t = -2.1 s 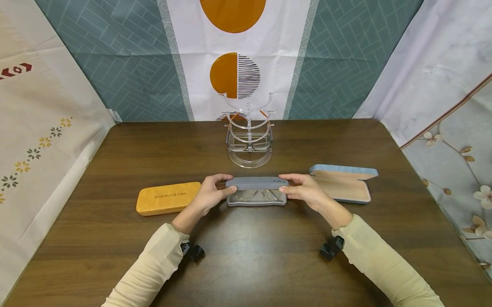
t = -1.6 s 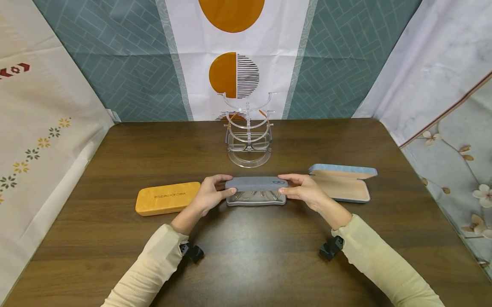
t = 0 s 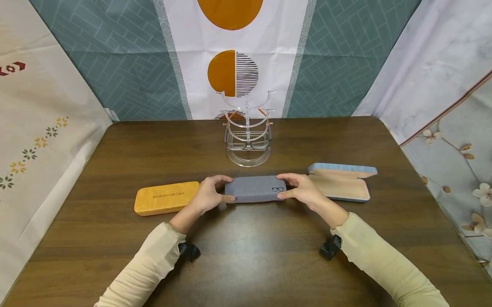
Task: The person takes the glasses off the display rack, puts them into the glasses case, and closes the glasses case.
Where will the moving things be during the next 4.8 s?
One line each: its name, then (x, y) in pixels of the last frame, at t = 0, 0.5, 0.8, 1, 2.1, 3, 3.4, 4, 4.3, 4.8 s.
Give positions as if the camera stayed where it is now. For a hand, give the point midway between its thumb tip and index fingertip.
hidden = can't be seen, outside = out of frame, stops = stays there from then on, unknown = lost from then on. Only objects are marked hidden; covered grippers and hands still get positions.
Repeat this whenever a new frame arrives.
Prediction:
left hand: (232, 191) (232, 191) (230, 189) (227, 185) (219, 157) (214, 140) (217, 138) (220, 138) stops
right hand: (275, 186) (274, 186) (276, 185) (279, 181) (279, 156) (276, 139) (274, 137) (269, 136) stops

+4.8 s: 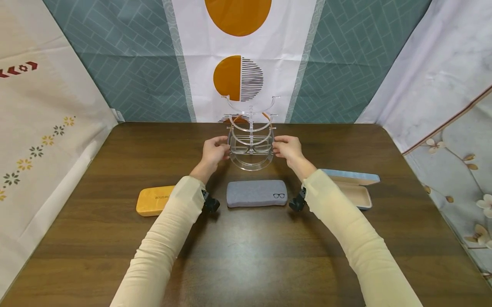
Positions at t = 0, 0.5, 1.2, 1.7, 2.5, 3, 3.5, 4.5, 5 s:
gray glasses with orange temples: (251, 150) (251, 150) (252, 151) (252, 153) (252, 160) (251, 165) (251, 169) (252, 181) (253, 186)
left hand: (226, 142) (226, 141) (226, 144) (226, 146) (225, 152) (224, 158) (223, 162) (223, 173) (222, 179)
right hand: (272, 140) (272, 141) (274, 142) (274, 144) (275, 151) (275, 156) (276, 160) (279, 171) (280, 175)

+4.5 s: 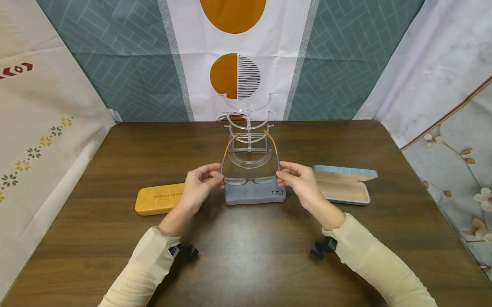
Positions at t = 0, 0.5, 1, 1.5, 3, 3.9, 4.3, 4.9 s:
gray glasses with orange temples: (250, 179) (251, 184) (251, 188) (252, 190) (252, 190) stops
left hand: (220, 171) (220, 177) (220, 182) (220, 184) (223, 186) (227, 189) (228, 191) (230, 193)

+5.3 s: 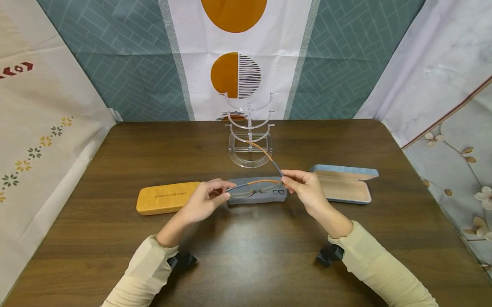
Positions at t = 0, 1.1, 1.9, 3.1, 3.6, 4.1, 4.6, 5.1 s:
left hand: (230, 192) (228, 189) (227, 189) (224, 184) (225, 185) (226, 184) (232, 188) (237, 191)

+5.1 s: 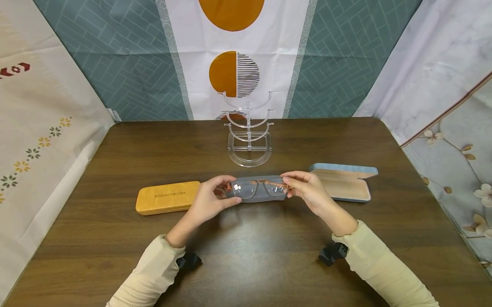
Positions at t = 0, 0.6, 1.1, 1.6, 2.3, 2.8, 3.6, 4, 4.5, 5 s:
gray glasses with orange temples: (261, 185) (266, 181) (274, 180) (285, 180) (294, 181) (302, 180) (315, 178) (324, 178) (331, 179) (336, 181)
left hand: (236, 190) (241, 187) (249, 185) (259, 186) (269, 185) (276, 185) (289, 183) (297, 182) (305, 184) (311, 184)
right hand: (280, 179) (286, 182) (294, 180) (305, 183) (315, 185) (324, 184) (339, 183) (348, 183) (353, 184) (357, 186)

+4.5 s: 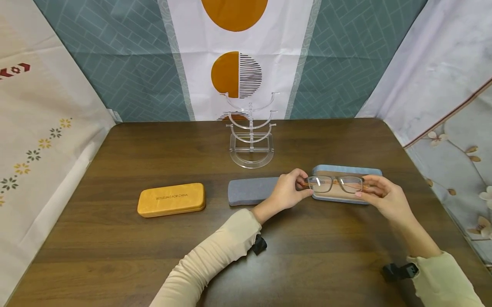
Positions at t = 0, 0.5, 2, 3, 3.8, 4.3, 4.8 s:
left hand: (309, 186) (315, 186) (318, 187) (315, 168) (320, 167) (319, 165) (321, 169)
right hand: (357, 186) (361, 188) (364, 189) (380, 176) (370, 171) stops

